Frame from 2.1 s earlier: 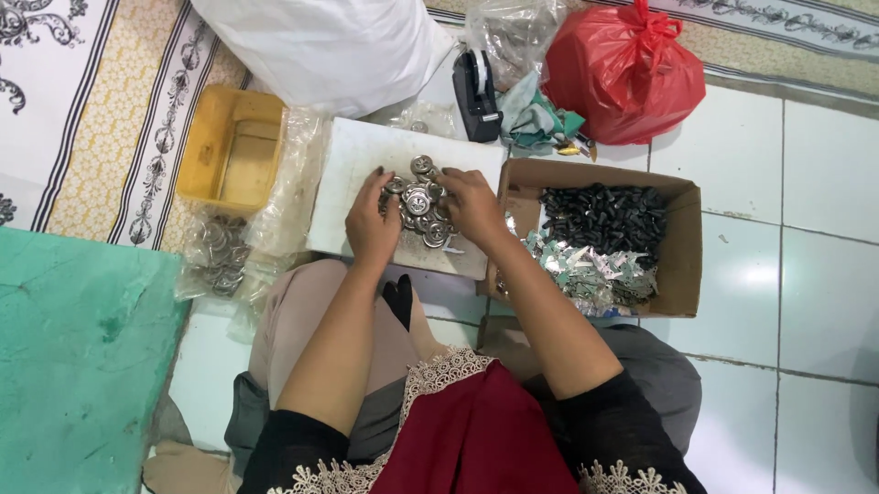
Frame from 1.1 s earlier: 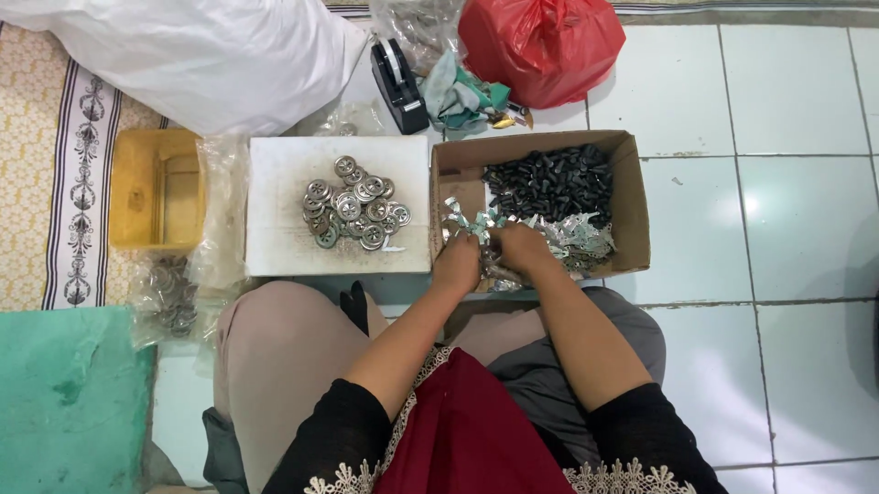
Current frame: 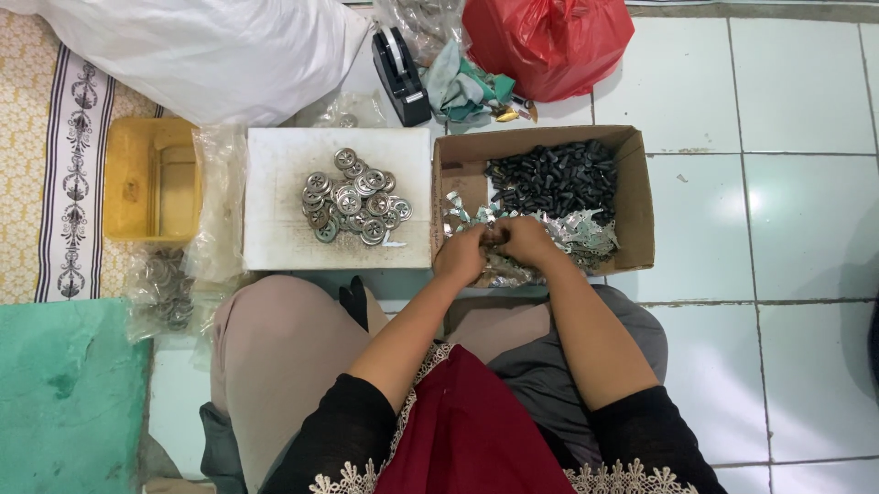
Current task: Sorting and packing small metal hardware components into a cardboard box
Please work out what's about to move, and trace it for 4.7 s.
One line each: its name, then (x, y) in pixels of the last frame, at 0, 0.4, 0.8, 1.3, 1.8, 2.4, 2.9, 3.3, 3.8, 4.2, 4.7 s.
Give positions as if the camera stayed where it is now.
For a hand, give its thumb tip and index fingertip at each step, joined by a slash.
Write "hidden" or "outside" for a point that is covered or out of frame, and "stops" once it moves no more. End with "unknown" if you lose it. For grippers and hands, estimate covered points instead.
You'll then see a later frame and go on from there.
bunch of round metal discs: hidden hidden hidden hidden hidden hidden hidden (482, 230) (483, 221) (472, 212) (461, 216)
left hand: (481, 252)/(483, 237) (483, 232)/(488, 218) (483, 228)/(489, 219) (481, 228)/(482, 210) (481, 233)/(484, 216) (471, 248)/(469, 233) (472, 247)/(471, 231) (487, 235)/(478, 230) (496, 228)/(486, 206) (477, 218)/(470, 194) (462, 221)/(456, 199)
right hand: (496, 249)/(494, 237) (499, 232)/(499, 215) (501, 230)/(502, 209) (508, 229)/(510, 207) (497, 241)/(503, 227) (502, 242)/(496, 234) (507, 247)/(503, 236) (512, 230)/(516, 218) (503, 218)/(509, 205) (501, 194)/(502, 192) (481, 255)/(480, 233)

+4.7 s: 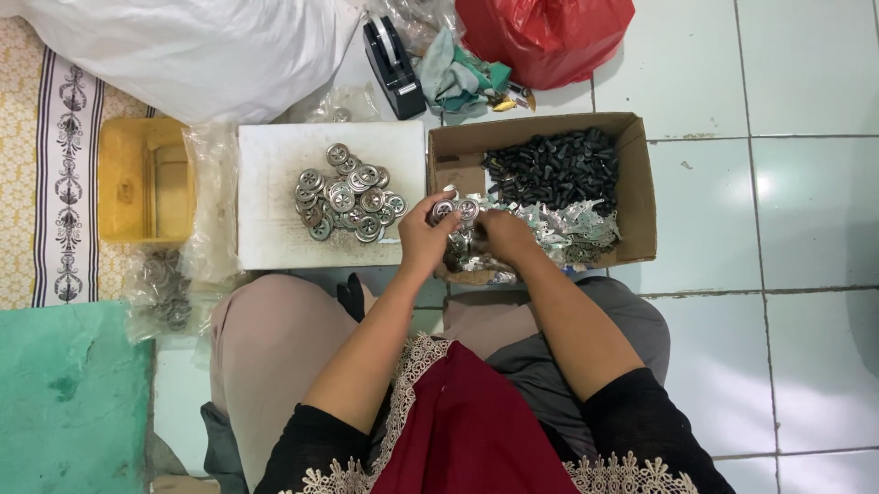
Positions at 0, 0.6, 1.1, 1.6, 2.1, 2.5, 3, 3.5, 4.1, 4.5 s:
bunch of round metal discs: (455, 211) (399, 247) (372, 239) (330, 194) hidden hidden hidden hidden hidden hidden
small clear plastic bag: hidden hidden hidden hidden hidden hidden (201, 268) (327, 230) (369, 295) (374, 282)
left hand: (456, 217)/(449, 194) (400, 250)/(391, 227) (370, 245)/(360, 225) (325, 210)/(300, 188) (300, 218)/(283, 199) (205, 287)/(194, 258) (209, 272)/(200, 271) (316, 319)/(306, 298) (383, 283)/(364, 281) (364, 289)/(348, 268)
right hand: (478, 250)/(477, 227) (460, 210)/(467, 200) (383, 248)/(392, 225) (342, 201)/(348, 179) (343, 210)/(342, 193) (238, 271)/(210, 258) (218, 271)/(195, 259) (350, 209)/(350, 201) (362, 324)/(368, 275) (391, 290)/(390, 261)

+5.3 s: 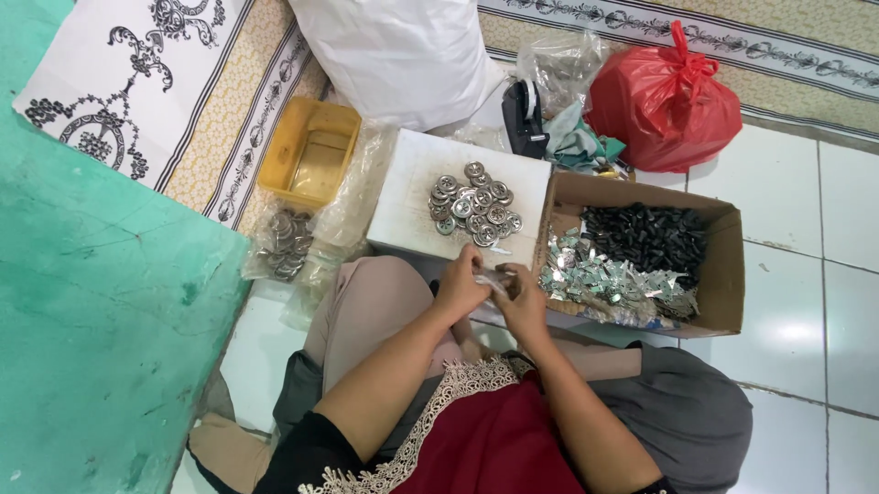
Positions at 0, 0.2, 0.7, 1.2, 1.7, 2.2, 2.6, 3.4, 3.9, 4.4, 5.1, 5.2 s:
small clear plastic bag: (490, 281) (490, 276) (489, 273) (415, 216) (428, 220) (427, 216) (429, 216) (427, 211) (430, 212) (437, 216) stops
small stack of metal discs: hidden hidden hidden hidden hidden (470, 200) (458, 185) (436, 210) hidden hidden hidden hidden
small stack of metal discs: hidden hidden hidden hidden hidden hidden hidden hidden hidden (486, 222) (493, 207) (498, 195)
left hand: (492, 290)/(480, 267) (473, 279)/(473, 259) (483, 281)/(481, 279) (399, 222)/(393, 199) (416, 228)/(399, 205) (414, 222)/(400, 213) (413, 218)/(401, 214) (412, 213)/(402, 210) (416, 218)/(401, 212) stops
right hand: (489, 297)/(499, 271) (491, 289)/(503, 260) (498, 284)/(493, 273) (490, 229)/(496, 212) (465, 222)/(458, 196) (472, 207)/(468, 195) (469, 187)/(471, 173) (440, 208)/(441, 182) (469, 238)/(491, 198) (485, 233)/(489, 208) (483, 215)/(495, 193) (487, 206)/(500, 185)

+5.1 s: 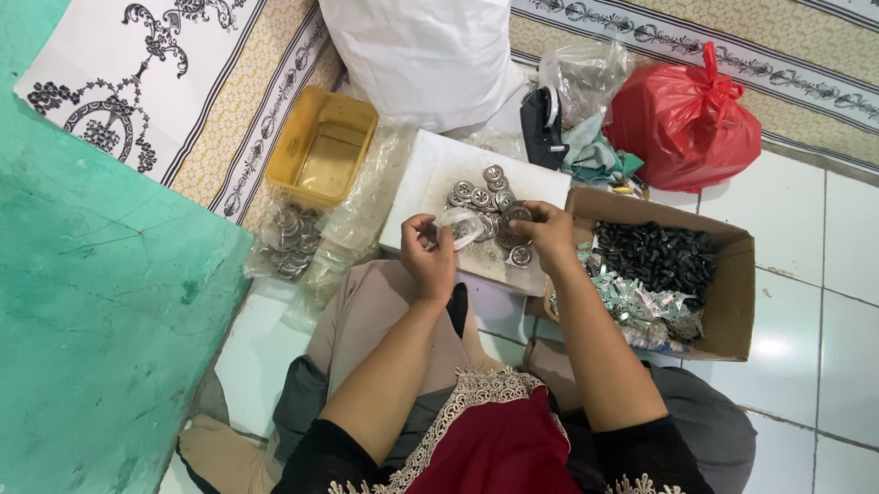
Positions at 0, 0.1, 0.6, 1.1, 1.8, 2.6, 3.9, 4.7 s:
small stack of metal discs: (515, 220) (521, 208) (471, 207) (459, 231) (456, 232) hidden hidden hidden
right hand: (504, 227)/(517, 205) (509, 218)/(523, 197) (469, 211)/(485, 187) (459, 242)/(461, 221) (466, 224)/(453, 221) (467, 223)/(475, 204) (508, 255)/(519, 228) (502, 256)/(506, 218)

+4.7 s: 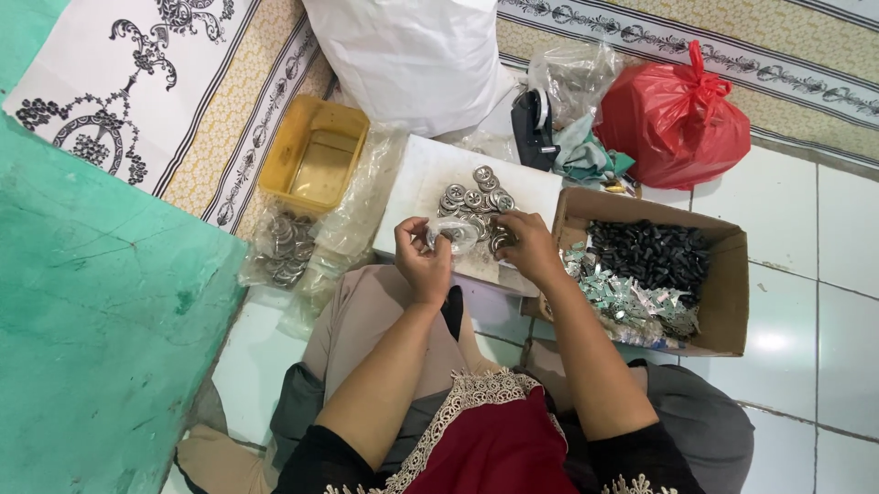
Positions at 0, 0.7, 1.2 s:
small stack of metal discs: (501, 240) (503, 235) (459, 221)
right hand: (495, 259)/(497, 221) (499, 250)/(497, 218) (459, 231)/(454, 195)

